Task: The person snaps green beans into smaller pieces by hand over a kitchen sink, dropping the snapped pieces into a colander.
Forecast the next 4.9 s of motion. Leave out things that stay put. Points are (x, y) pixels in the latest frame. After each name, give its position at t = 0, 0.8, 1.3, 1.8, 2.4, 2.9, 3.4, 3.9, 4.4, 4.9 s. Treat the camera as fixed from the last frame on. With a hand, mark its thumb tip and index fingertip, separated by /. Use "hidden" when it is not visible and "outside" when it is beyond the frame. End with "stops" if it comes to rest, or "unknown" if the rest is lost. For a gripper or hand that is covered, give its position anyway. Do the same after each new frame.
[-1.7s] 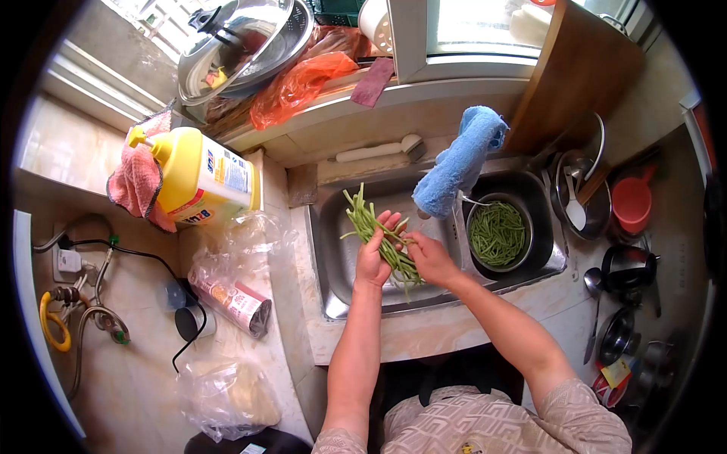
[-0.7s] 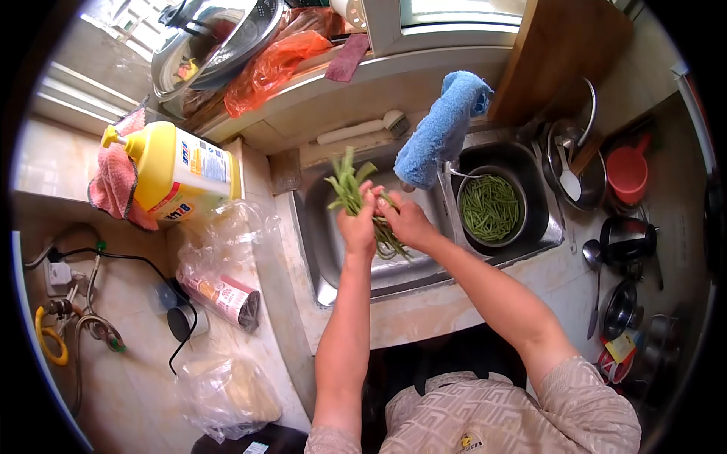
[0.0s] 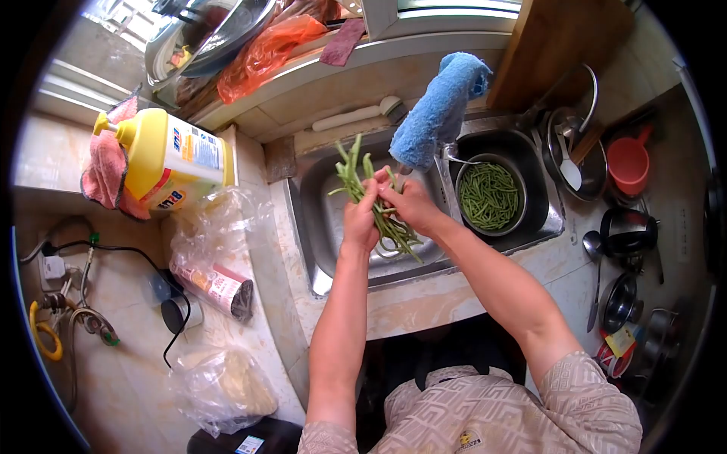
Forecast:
bunch of long green beans: (371, 204) (374, 196) (373, 211) (372, 214) (362, 199) (371, 206) (376, 204) (364, 207) (333, 225) (363, 217)
left hand: (370, 179)/(382, 171) (389, 186)/(387, 181) (381, 198)/(393, 203) (384, 200)/(391, 205) (379, 204)/(377, 203) (384, 205)/(386, 201) (367, 196)/(387, 209) (359, 194)/(377, 201) (341, 213)/(347, 215) (374, 210)/(381, 213)
right hand: (379, 183)/(378, 191) (386, 161)/(381, 179) (380, 183)/(378, 187) (391, 163)/(386, 171) (366, 199)/(370, 197) (405, 168)/(403, 169) (382, 195)/(385, 201) (382, 178)/(378, 186) (432, 149)/(427, 161) (403, 164)/(401, 172)

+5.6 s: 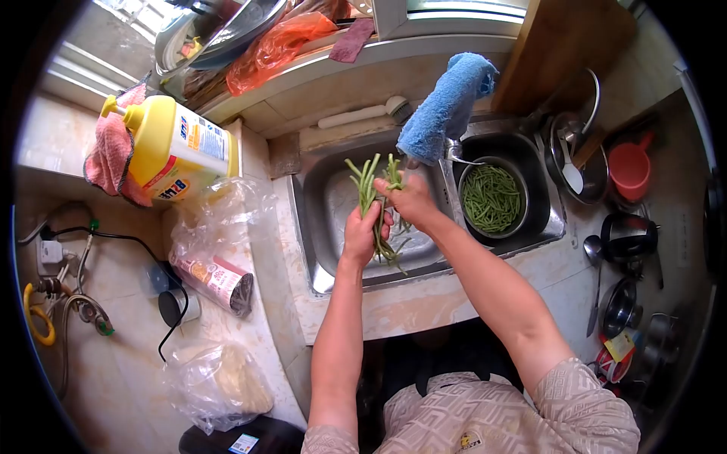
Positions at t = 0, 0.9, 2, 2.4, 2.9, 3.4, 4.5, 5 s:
bunch of long green beans: (373, 207) (341, 211) (377, 198) (340, 221) (371, 199) (382, 217) (401, 206) (410, 206)
left hand: (376, 201)/(386, 206) (346, 202)/(353, 195) (379, 195)/(380, 193) (343, 212)/(354, 212) (374, 194)/(382, 200) (368, 211)/(382, 224) (368, 184)/(378, 190) (383, 184)/(387, 176)
right hand: (377, 182)/(381, 188) (381, 188)/(383, 182) (389, 158)/(388, 166) (420, 144)/(419, 156) (391, 163)/(394, 163) (409, 171)/(407, 167) (441, 192)/(441, 193) (442, 188)/(445, 190)

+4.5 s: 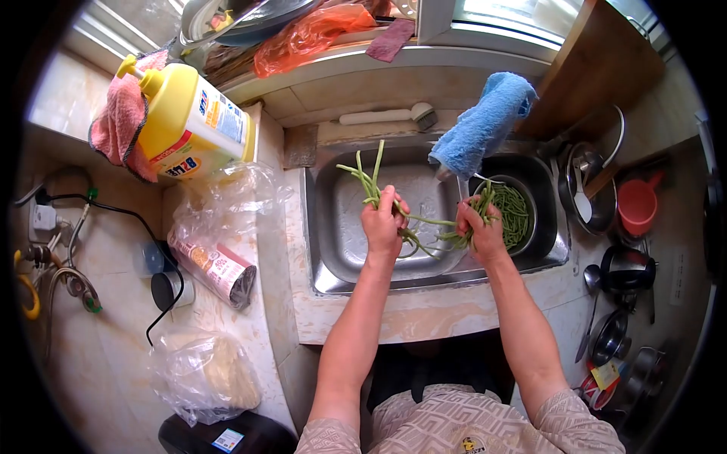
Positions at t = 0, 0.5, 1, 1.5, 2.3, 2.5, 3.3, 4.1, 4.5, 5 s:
bunch of long green beans: (420, 216) (430, 217) (424, 215) (415, 209) (419, 212) (417, 212) (423, 215) (456, 206) (411, 200) (420, 219)
left hand: (390, 188)/(399, 197) (407, 191)/(412, 183) (372, 176)/(402, 174) (398, 198)/(410, 206) (414, 211)/(423, 231) (393, 181)/(411, 184) (429, 205)/(413, 162) (364, 202)/(368, 218) (425, 221)/(429, 199) (366, 173)/(372, 168)
right hand: (462, 206)/(461, 208) (463, 203)/(465, 205) (446, 197)/(447, 201) (414, 188)/(419, 194) (412, 203)/(413, 206) (415, 191)/(408, 190) (422, 164)/(421, 182) (509, 165)/(503, 185) (465, 164)/(463, 179) (469, 192)/(473, 215)

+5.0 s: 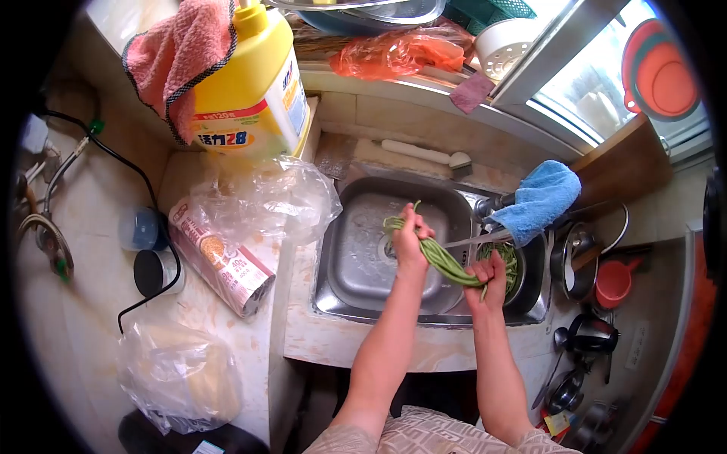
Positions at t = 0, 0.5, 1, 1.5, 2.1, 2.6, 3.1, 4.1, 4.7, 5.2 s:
bunch of long green beans: (449, 264) (481, 261) (461, 247) (455, 252) (444, 243) (456, 239) (449, 259) (456, 272) (444, 268) (443, 272)
left hand: (407, 207)/(412, 204) (353, 191)/(370, 189) (452, 225)/(474, 228) (472, 254)/(470, 259) (467, 244)/(462, 234) (477, 241)/(473, 234) (470, 268)/(466, 258) (468, 260)/(469, 239) (459, 285)/(457, 279) (463, 284)/(461, 279)
right hand: (498, 251)/(497, 271) (537, 245)/(535, 261) (456, 221)/(454, 224) (472, 235)/(463, 250) (478, 247)/(471, 251) (506, 248)/(502, 249) (495, 265)/(485, 260) (500, 267)/(495, 275) (473, 306)/(467, 306) (492, 315)/(489, 323)

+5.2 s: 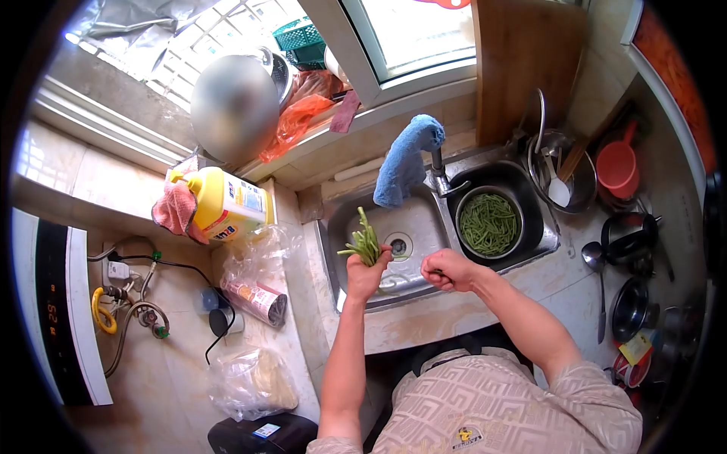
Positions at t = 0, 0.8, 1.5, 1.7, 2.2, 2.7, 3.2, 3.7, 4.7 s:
bunch of long green beans: (367, 250) (374, 255) (354, 251) (353, 251) (346, 265) (388, 289) (381, 302) (372, 305) (357, 278)
left hand: (389, 252)/(389, 249) (380, 242)/(387, 240) (370, 245)/(368, 235) (368, 244)/(366, 234) (365, 259)/(361, 254) (416, 283)/(408, 274) (410, 302)/(404, 295) (406, 309)/(397, 299) (373, 272)/(370, 259)
right hand: (425, 266)/(425, 275) (404, 264)/(400, 270) (397, 263)/(389, 276) (397, 266)/(393, 277) (419, 237)/(405, 237) (437, 227)/(414, 231) (427, 259)/(419, 269) (426, 275)/(422, 287) (493, 303)/(493, 304)

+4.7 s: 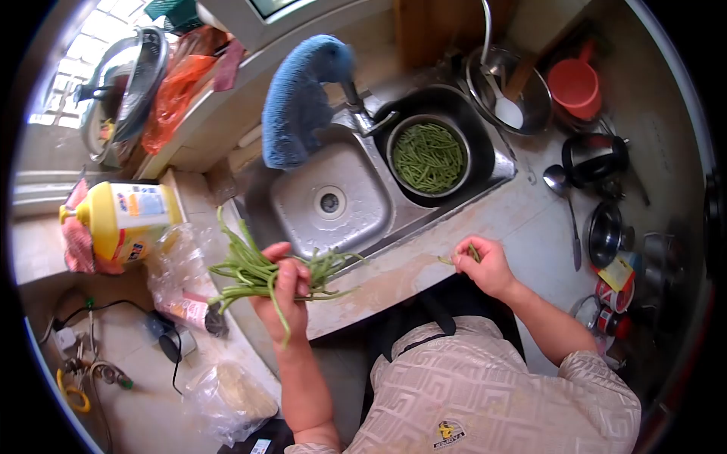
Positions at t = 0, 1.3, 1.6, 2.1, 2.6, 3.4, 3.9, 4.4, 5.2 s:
bunch of long green beans: (270, 276) (287, 262) (300, 257) (256, 272) (272, 267) (287, 252) (298, 257) (284, 279) (248, 270)
left hand: (288, 262)/(281, 245) (295, 243)/(290, 238) (319, 233)/(312, 227) (264, 246)/(263, 242) (287, 244)/(286, 241) (323, 242)/(311, 226) (331, 252)/(327, 243) (269, 262)/(293, 275) (224, 250)/(241, 252)
right hand: (456, 258)/(457, 260) (434, 188)/(420, 184) (337, 248)/(331, 243) (340, 209)/(344, 218) (317, 257)/(323, 263) (338, 182)/(333, 221) (331, 210)/(342, 220) (334, 210)/(320, 209) (405, 204)/(399, 213)

